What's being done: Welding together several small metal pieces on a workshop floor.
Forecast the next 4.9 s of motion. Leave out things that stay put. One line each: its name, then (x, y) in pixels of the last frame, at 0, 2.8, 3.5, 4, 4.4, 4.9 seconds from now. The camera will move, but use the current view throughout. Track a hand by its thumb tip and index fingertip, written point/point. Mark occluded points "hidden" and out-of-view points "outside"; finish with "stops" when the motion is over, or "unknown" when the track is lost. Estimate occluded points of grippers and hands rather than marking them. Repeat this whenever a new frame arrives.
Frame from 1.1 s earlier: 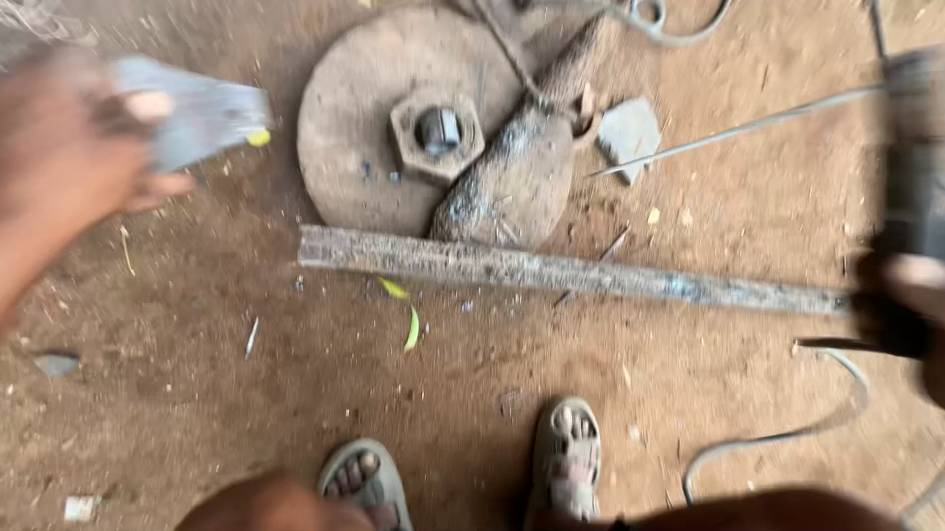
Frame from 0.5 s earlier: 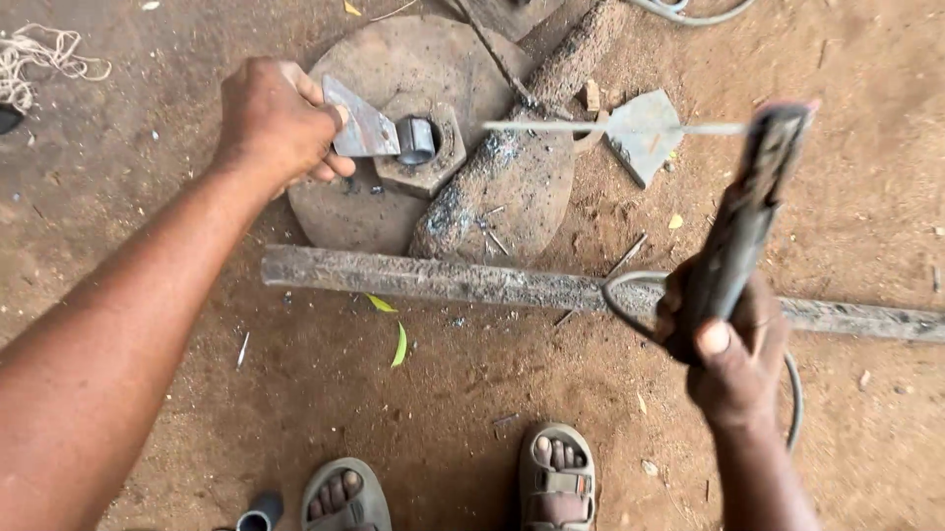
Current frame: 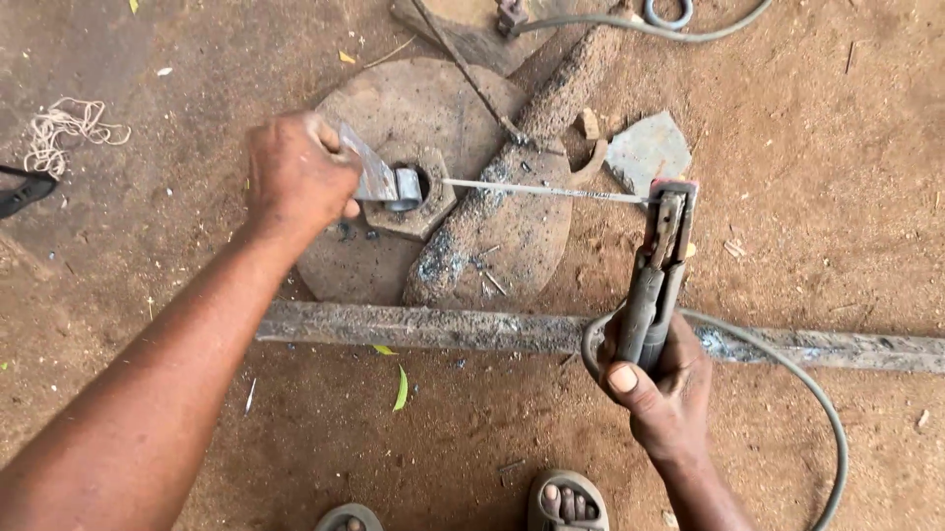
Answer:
tapered flat metal plate: (368, 167) hidden (387, 161) stops
welding electrode holder with rod: (656, 280) (555, 236) (551, 230) (546, 231) (536, 230) (538, 232)
right hand: (620, 371)/(624, 326) (516, 295)/(539, 277) (509, 297)/(537, 273) (501, 300)/(537, 282) (496, 299)/(533, 281) (493, 302)/(534, 280)

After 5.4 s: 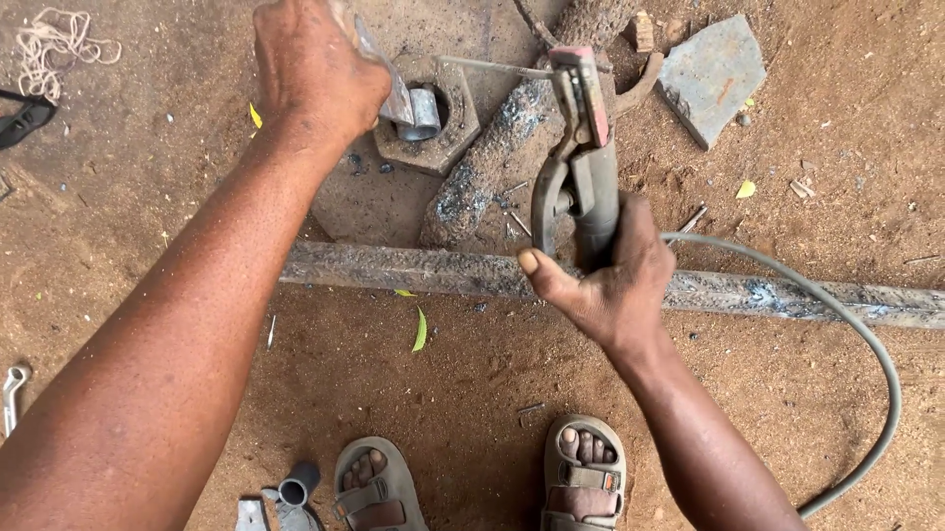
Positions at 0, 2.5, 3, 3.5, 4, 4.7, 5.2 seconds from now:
tapered flat metal plate: (388, 83) hidden hidden (415, 95) (412, 82) hidden hidden
welding electrode holder with rod: (585, 159) (626, 155) (617, 161) (612, 165) (606, 158) (597, 163) (600, 163)
right hand: (525, 248)/(589, 222) (580, 226)/(603, 213) (570, 233)/(597, 215) (568, 239)/(596, 211) (560, 242)/(593, 217) (543, 248)/(589, 219) (547, 242)/(588, 218)

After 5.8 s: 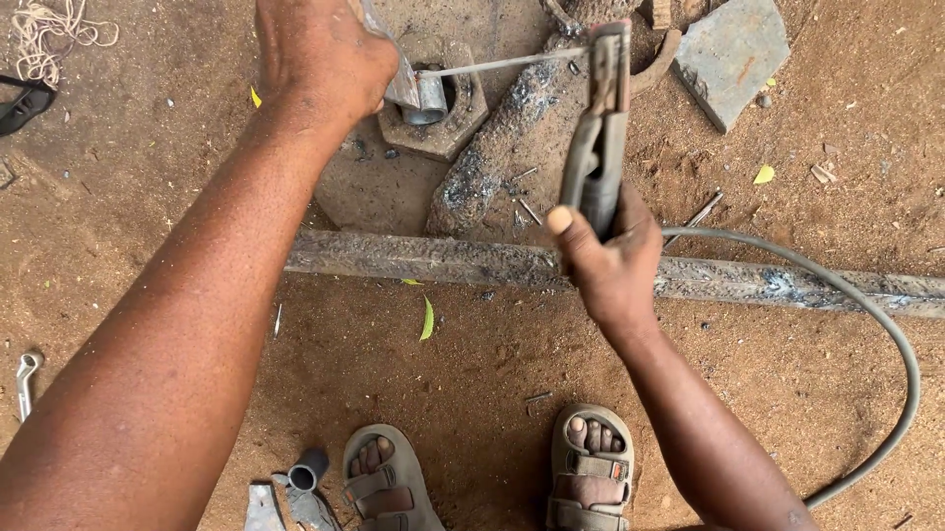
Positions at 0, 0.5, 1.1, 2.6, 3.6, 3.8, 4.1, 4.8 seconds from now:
welding electrode holder with rod: (601, 136) (638, 140) (599, 137) (578, 144) stops
left hand: (367, 45)/(349, 22) (362, 41)/(344, 2) (360, 39)/(346, 23) (364, 40)/(343, 13) (361, 38)/(343, 18) (364, 38)/(345, 21) (364, 36)/(342, 17) (358, 31)/(349, 23)
right hand: (548, 217)/(582, 192) (588, 218)/(611, 202) (550, 227)/(585, 200) (526, 229)/(573, 211) stops

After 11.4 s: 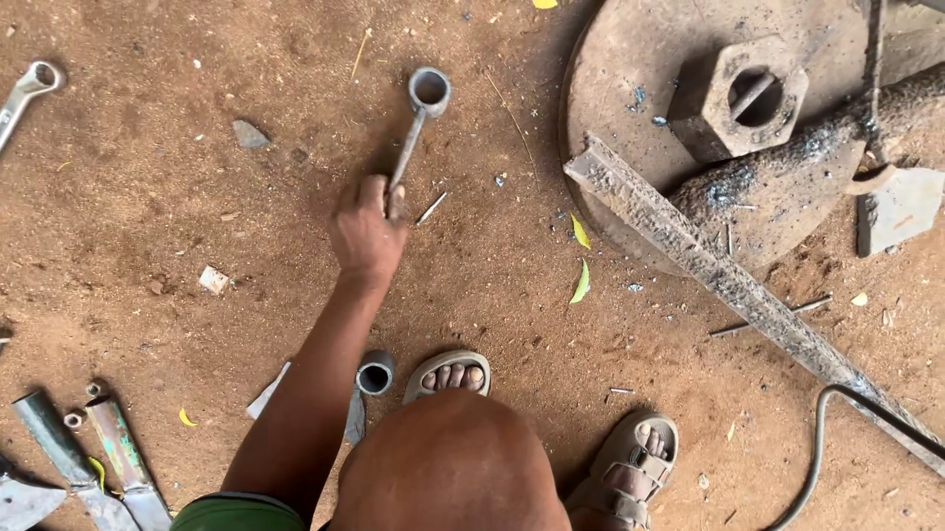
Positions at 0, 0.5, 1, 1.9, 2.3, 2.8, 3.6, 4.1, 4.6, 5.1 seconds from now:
tapered flat metal plate: (405, 153) (388, 121) outside (871, 53) (852, 86) (825, 92) (830, 94) (830, 98) (845, 104) (851, 104)
short steel pipe sleeve: (430, 90) (424, 76) outside (847, 129) (831, 157) (831, 154) (836, 154) (835, 158) (851, 169) (856, 167)
welding electrode holder with rod: hidden hidden outside outside outside (901, 345) (866, 307) (864, 306) (852, 300) (850, 299)
left hand: (393, 189)/(388, 193) (374, 157)/(360, 164) outside (864, 13)/(853, 29) (851, 46)/(841, 50) (835, 41)/(816, 39) (842, 49)/(827, 20) (846, 51)/(833, 27) (870, 57)/(842, 47) (873, 59)/(842, 53)

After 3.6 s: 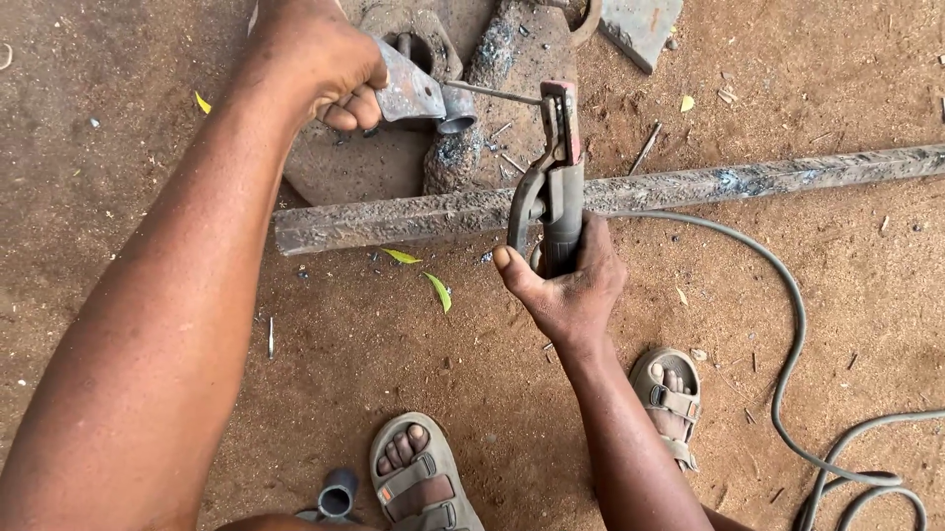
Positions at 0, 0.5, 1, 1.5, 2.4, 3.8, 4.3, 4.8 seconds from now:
welding electrode holder with rod: (557, 180) (555, 180) (549, 182) (546, 183) (541, 182) stops
left hand: (370, 69)/(353, 60) (371, 69)/(359, 60) (376, 65)/(358, 74) (377, 65)/(361, 77) (378, 60)/(361, 67) (374, 59)/(353, 55) (374, 61)/(366, 68) (374, 59)/(365, 63)
right hand: (500, 251)/(558, 230) (496, 249)/(556, 227) (490, 247)/(554, 240) (487, 248)/(548, 233) (483, 249)/(544, 245) stops

